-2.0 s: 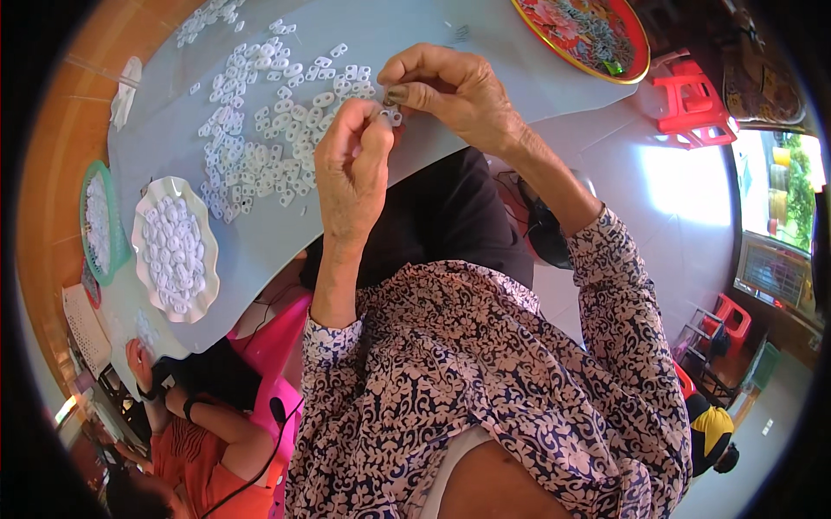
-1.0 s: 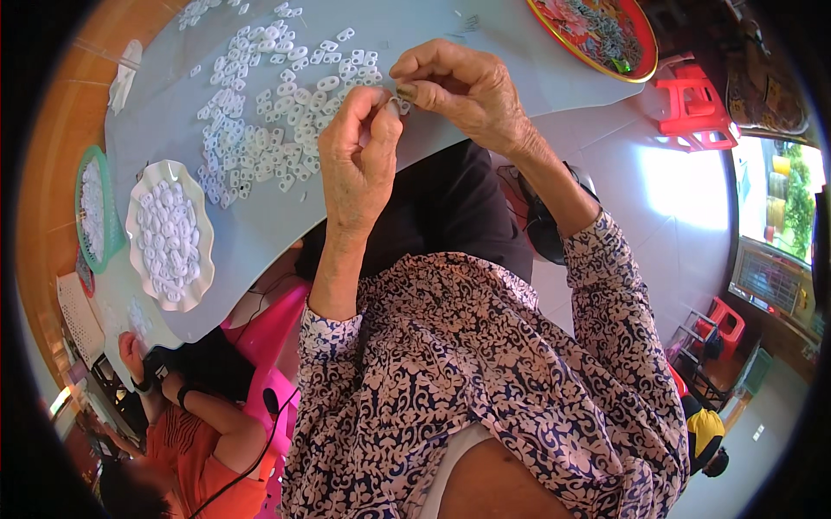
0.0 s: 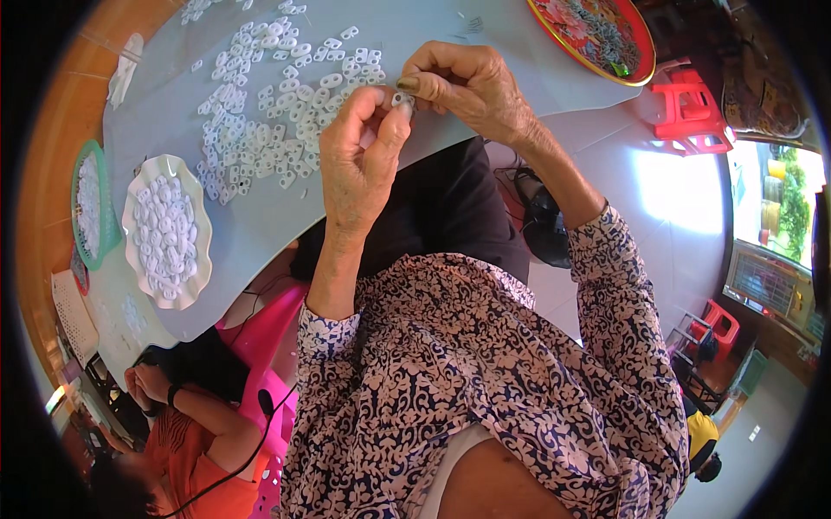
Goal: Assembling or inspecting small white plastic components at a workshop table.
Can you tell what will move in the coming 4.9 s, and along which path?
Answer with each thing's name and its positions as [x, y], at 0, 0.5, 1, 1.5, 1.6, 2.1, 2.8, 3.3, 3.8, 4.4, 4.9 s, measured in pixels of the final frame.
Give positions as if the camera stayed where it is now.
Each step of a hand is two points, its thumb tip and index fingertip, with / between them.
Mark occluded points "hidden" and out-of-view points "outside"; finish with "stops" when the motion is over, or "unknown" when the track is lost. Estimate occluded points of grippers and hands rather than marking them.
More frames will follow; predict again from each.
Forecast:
white plastic two-hole base piece: [403, 100] [400, 102] [396, 100] [410, 105] [407, 105] [390, 88] [409, 75] [409, 74] [406, 73] [411, 60] [404, 69]
white oval plastic cover: hidden hidden hidden hidden hidden hidden hidden hidden [299, 74] [334, 67] [371, 62]
left hand: [401, 105]/[399, 110] [401, 106]/[395, 112] [397, 103]/[394, 111] [409, 110]/[406, 113] [408, 110]/[405, 112] [380, 97]/[389, 90] [277, 100]/[278, 83] [287, 101]/[287, 84] [294, 93]/[292, 82] [384, 75]/[377, 65] [361, 70]/[359, 61]
right hand: [403, 81]/[406, 90] [394, 81]/[402, 87] [395, 79]/[399, 91] [390, 37]/[389, 34] [405, 40]/[404, 38] [411, 74]/[408, 65] [406, 71]/[398, 66] [404, 81]/[396, 68] [405, 82]/[392, 69] [413, 65]/[391, 59] [405, 73]/[389, 59]

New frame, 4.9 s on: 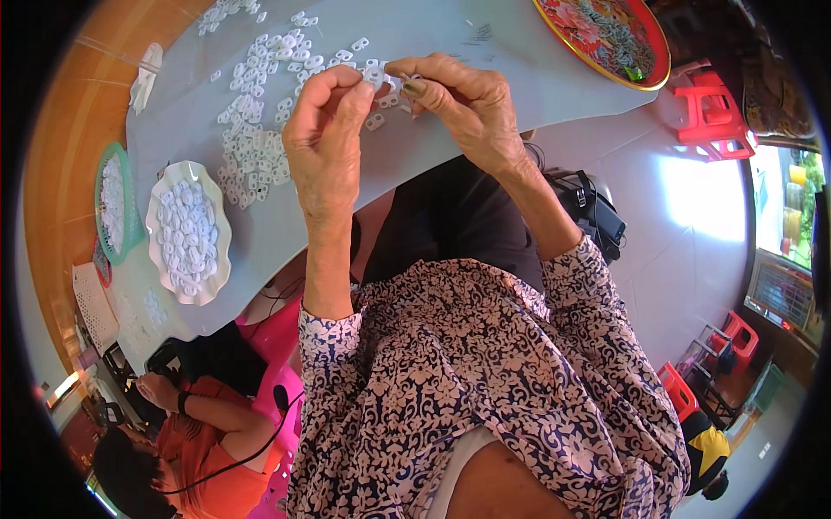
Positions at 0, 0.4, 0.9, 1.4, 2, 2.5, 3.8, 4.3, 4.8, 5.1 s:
white oval plastic cover: [374, 78] [379, 76] [384, 72] [394, 80] [392, 76] [391, 82] [393, 76] stops
left hand: [364, 86]/[363, 76] [365, 80]/[365, 75] [370, 78]/[369, 68] [379, 79]/[380, 71] [382, 76]/[387, 81] [383, 81]/[381, 93] stops

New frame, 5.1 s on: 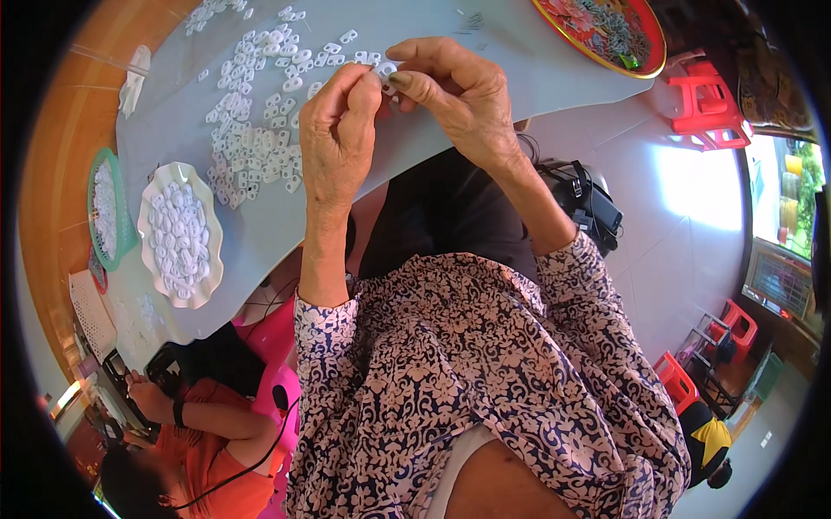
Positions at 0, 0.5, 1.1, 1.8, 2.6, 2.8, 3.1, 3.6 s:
white oval plastic cover: [386, 70] [385, 85] [395, 90] [396, 81] [399, 79] [397, 77] [388, 81] hidden
left hand: [370, 72]/[373, 88] [369, 84]/[374, 100] [379, 85]/[378, 110] [381, 81]/[382, 105] [383, 77]/[388, 96] [383, 76]/[383, 98] [375, 86]/[377, 97] [392, 115]/[391, 114]
right hand: [398, 82]/[393, 59] [393, 108]/[381, 73] [393, 111]/[393, 81] [404, 88]/[393, 73] [397, 99]/[391, 71] [399, 91]/[391, 68] [396, 90]/[383, 78] outside

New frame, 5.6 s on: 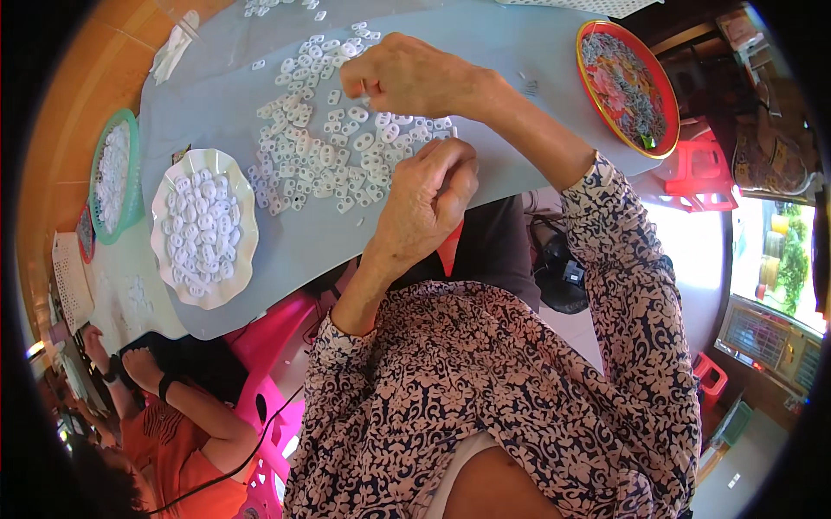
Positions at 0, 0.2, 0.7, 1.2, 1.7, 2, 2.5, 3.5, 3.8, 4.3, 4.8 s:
white plastic two-hole base piece: hidden [385, 87] [428, 106] [421, 119] [438, 129] [443, 130] [448, 137] [455, 147] [456, 146] [451, 143] [447, 148]
left hand: [467, 172]/[467, 166] [455, 156]/[457, 154] [427, 118]/[431, 113] [425, 125]/[431, 125] [433, 132]/[437, 126] [438, 134]/[444, 130] [437, 136]/[440, 143] [454, 145]/[449, 154] [455, 145]/[449, 152] [452, 146]/[445, 150] [449, 154]/[441, 152]
right hand: [380, 95]/[371, 90] [394, 86]/[383, 76] [445, 96]/[430, 105] [438, 118]/[435, 113] [525, 83]/[521, 83] [520, 86]/[524, 88] [457, 114]/[448, 114] [459, 131]/[453, 124] [457, 133]/[455, 136] [453, 121]/[452, 134] [448, 130]/[457, 139]

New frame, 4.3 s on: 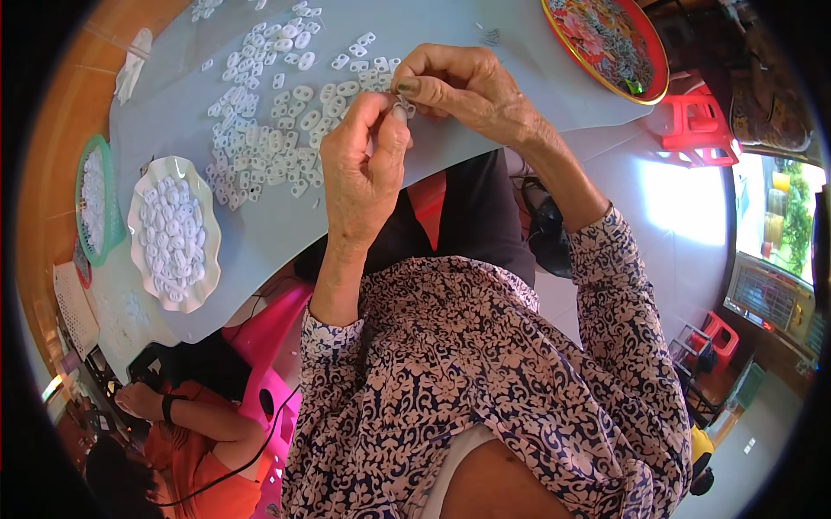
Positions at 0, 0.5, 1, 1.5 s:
right hand: [402, 82]/[406, 97] [398, 92]/[413, 101] [405, 95]/[407, 100] [409, 104]/[410, 103]

